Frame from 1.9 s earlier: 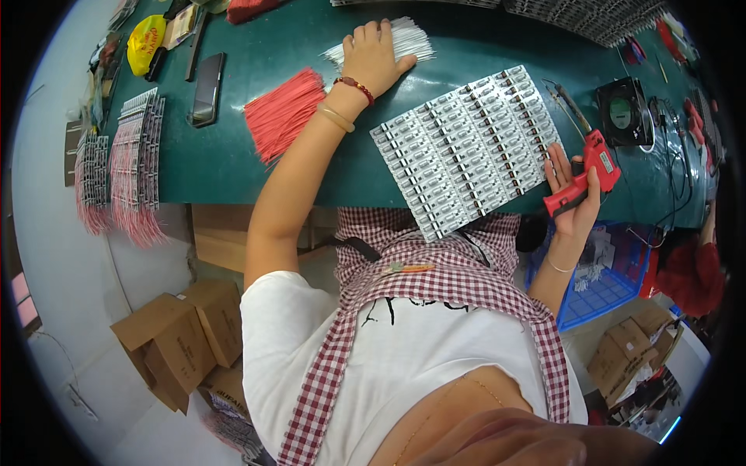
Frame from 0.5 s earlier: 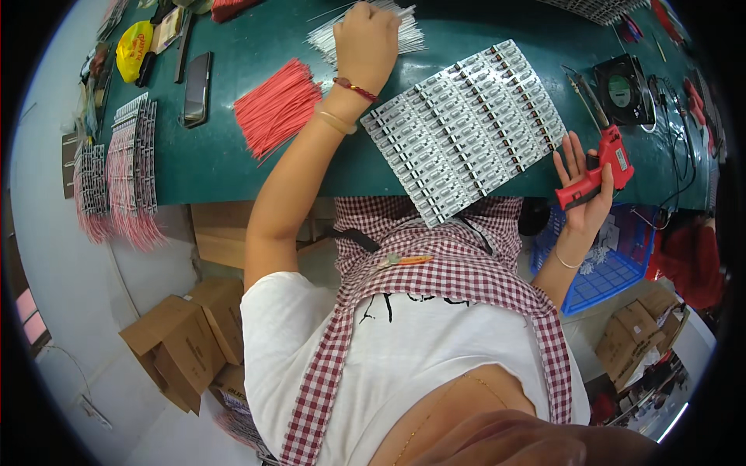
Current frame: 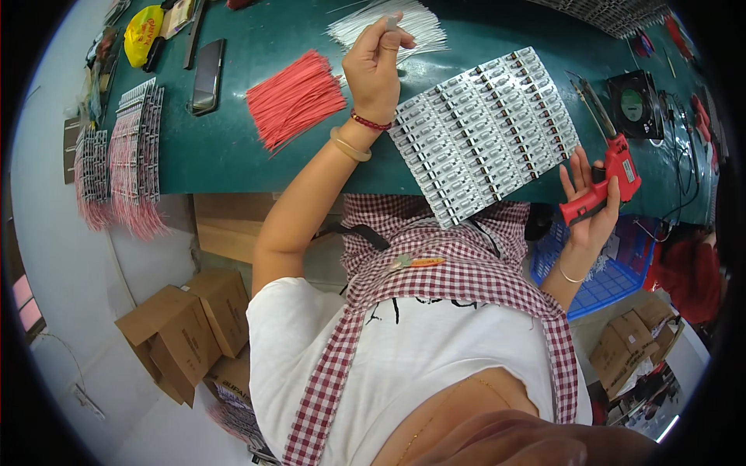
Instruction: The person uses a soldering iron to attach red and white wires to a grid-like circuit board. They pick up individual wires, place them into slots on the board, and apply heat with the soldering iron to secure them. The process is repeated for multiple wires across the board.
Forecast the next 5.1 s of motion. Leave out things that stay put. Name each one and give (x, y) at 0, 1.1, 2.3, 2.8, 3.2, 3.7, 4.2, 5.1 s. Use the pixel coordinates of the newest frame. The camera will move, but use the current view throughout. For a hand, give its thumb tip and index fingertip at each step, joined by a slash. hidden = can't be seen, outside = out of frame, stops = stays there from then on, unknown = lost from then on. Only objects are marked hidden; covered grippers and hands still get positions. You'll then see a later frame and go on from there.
red soldering gun: (619, 167) (550, 178) (513, 156) (521, 135) (540, 149) (556, 169) (563, 159) (529, 176)
white grid circuit board: (486, 134) (480, 115) stops
small bunch of white wires: (392, 23) (338, 165) (477, 233) (473, 223) (483, 227) (489, 241) (444, 219) (335, 159)
thin silver solder wire: hidden hidden (575, 236) (618, 267) (605, 234) hidden hidden hidden
left hand: (397, 31)/(400, 16) (362, 163)/(372, 154) (465, 225)/(485, 230) (464, 210)/(480, 218) (475, 220)/(492, 224) (486, 236)/(495, 235) (465, 241)/(472, 237) (361, 146)/(365, 137)
right hand: (615, 181)/(598, 167) (545, 190)/(521, 187) (581, 256)/(614, 231) unknown

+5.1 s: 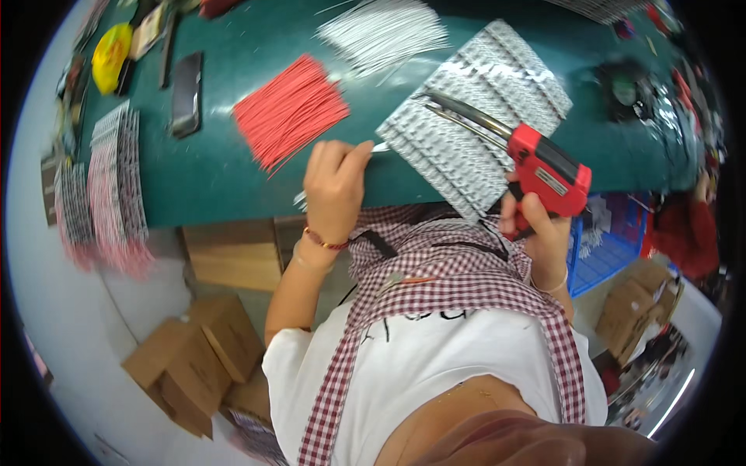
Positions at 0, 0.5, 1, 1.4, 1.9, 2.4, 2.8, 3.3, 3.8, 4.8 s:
red soldering gun: (542, 171) (505, 185) (506, 189) (507, 188) (514, 198) (510, 198) (507, 203) (508, 202) (528, 197) (515, 202)
small bunch of white wires: (338, 174) (346, 174) (346, 175) (344, 176) (351, 180) (352, 179) (352, 180) (349, 178) (348, 176) (354, 185)
left hand: (364, 157)/(369, 147) (370, 163)/(382, 142) (369, 162)/(381, 141) (369, 160)/(378, 140) (378, 167)/(388, 148) (378, 166)/(386, 149) (378, 166)/(387, 150) (376, 165)/(385, 149) (377, 162)/(386, 148) (380, 168)/(391, 151)
right hand: (526, 192)/(512, 173) (482, 216)/(483, 205) (484, 223)/(485, 207) (488, 218)/(490, 197) (491, 225)/(492, 207) (486, 225)/(489, 216) (485, 230)/(487, 219) (487, 231)/(486, 214) (508, 229)/(500, 199) (491, 232)/(492, 222)

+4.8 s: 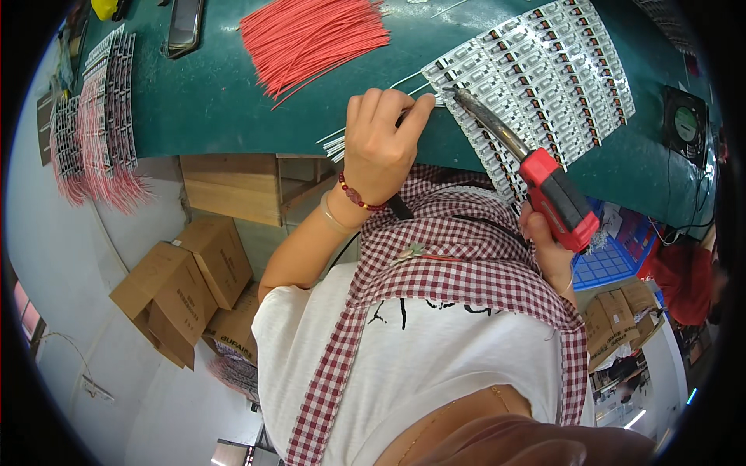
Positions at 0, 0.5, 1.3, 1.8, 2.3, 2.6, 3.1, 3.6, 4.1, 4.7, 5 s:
red soldering gun: (551, 192) (562, 197) (556, 195) (546, 194) (562, 200) (555, 202) (559, 208) (558, 211) (564, 215) (552, 215) (555, 217)
small bunch of white wires: (378, 127) (377, 126) (377, 126) (377, 126) (376, 124) (382, 131) (383, 130) (391, 141) (390, 141) (395, 150) (395, 149)
left hand: (412, 113)/(430, 97) (413, 111)/(429, 97) (413, 109)/(426, 98) (413, 109)/(427, 97) (412, 107)/(425, 97) (419, 120)/(435, 107) (417, 118)/(433, 105) (427, 130)/(444, 116) (425, 128)/(441, 113) (425, 139)/(444, 123) (424, 137)/(442, 122)
right hand: (518, 216)/(521, 205) (522, 217)/(525, 205) (523, 213)/(525, 202) (516, 213)/(519, 202) (530, 223)/(527, 214) (524, 225)/(527, 203) (521, 229)/(523, 213) (525, 235)/(522, 221) (530, 235)/(528, 221) (521, 236)/(525, 219) (521, 235)/(526, 219)

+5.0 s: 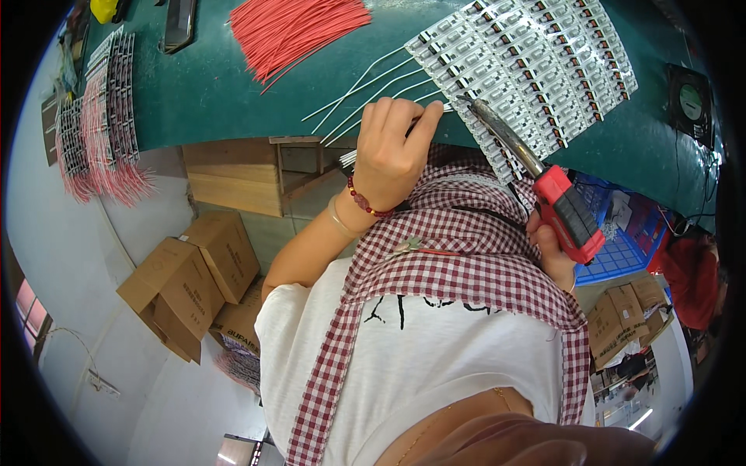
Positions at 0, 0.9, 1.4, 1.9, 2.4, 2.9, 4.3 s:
red soldering gun: (562, 205) (569, 210) (567, 215) (566, 219) (572, 224) (556, 218) (574, 223)
small bunch of white wires: (392, 134) (399, 146) (397, 143) (405, 149) (404, 148) stops
left hand: (422, 122)/(439, 105) (431, 131)/(447, 116) (433, 131)/(449, 115) (438, 141)/(456, 125) (437, 137)/(454, 123) (436, 138)/(455, 123) (436, 131)/(453, 117)
right hand: (527, 223)/(531, 207) (534, 235)/(533, 217) (534, 236)/(535, 218) (536, 239)/(535, 225) (541, 246)/(539, 228) (527, 235)/(532, 222) (539, 242)/(538, 231)

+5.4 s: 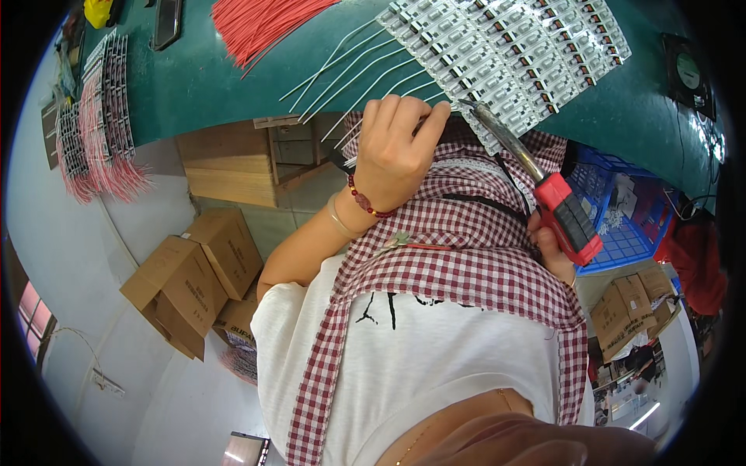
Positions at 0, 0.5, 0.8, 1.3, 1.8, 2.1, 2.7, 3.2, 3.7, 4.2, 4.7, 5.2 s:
red soldering gun: (561, 209) (565, 210) (566, 214) (563, 214) (561, 213) (559, 214) (555, 209) (616, 219) (715, 175) (665, 162) (648, 112) (605, 173)
white grid circuit board: (505, 49) (505, 49) (505, 49) (505, 49) (505, 49) (505, 49) (505, 49) (505, 49) (505, 49) (505, 49) (501, 13) (497, 27)
small bunch of white wires: (395, 136) (394, 137) (397, 140) (399, 140) (399, 140) (399, 141) (399, 138) (396, 137) (394, 135) (371, 191) (458, 163) (407, 118)
left hand: (428, 121)/(445, 106) (428, 120)/(445, 106) (432, 129)/(450, 113) (434, 130)/(451, 115) (433, 126)/(449, 113) (433, 126)/(449, 113) (432, 122)/(448, 109) (432, 121)/(447, 107) (394, 134)/(398, 127) (374, 194)/(373, 193) (465, 131)/(469, 140) (437, 111)/(447, 104)
right hand: (529, 227)/(532, 215) (535, 231)/(535, 217) (536, 234)/(536, 222) (534, 233)/(535, 224) (531, 231)/(534, 222) (529, 230)/(533, 219) (527, 226)/(533, 215) (599, 241)/(593, 193) (711, 180)/(706, 174) (660, 170)/(644, 133) (649, 119)/(626, 84) (592, 199)/(573, 159)

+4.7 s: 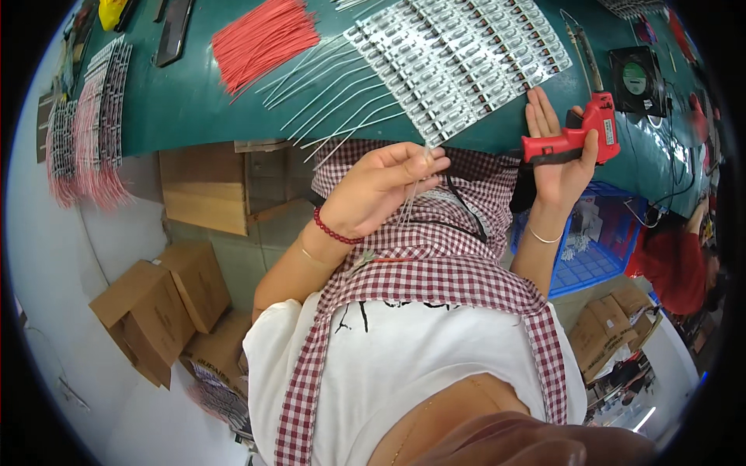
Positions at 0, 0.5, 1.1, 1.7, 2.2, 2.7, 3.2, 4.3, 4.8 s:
red soldering gun: (597, 126) (556, 187) (512, 212) (512, 215) (522, 218) (514, 216) (524, 221) (523, 233) (520, 238)
small bunch of white wires: (415, 186) (370, 149) (367, 145) (366, 146) (365, 147) (367, 148) (366, 148) (380, 155) (382, 155)
left hand: (421, 157)/(425, 166) (398, 142)/(406, 135) (394, 136)/(404, 127) (395, 137)/(405, 127) (395, 134)/(404, 125) (397, 135)/(406, 127) (397, 137)/(405, 129) (409, 147)/(415, 141) (412, 149)/(418, 143)
right hand: (597, 131)/(574, 104) (545, 211)/(526, 180) (484, 231)/(487, 225) (486, 234)/(488, 222) (490, 239)/(491, 232) (485, 234)/(489, 223) (492, 241)/(492, 232) (491, 252)/(495, 240) (488, 255)/(493, 245)

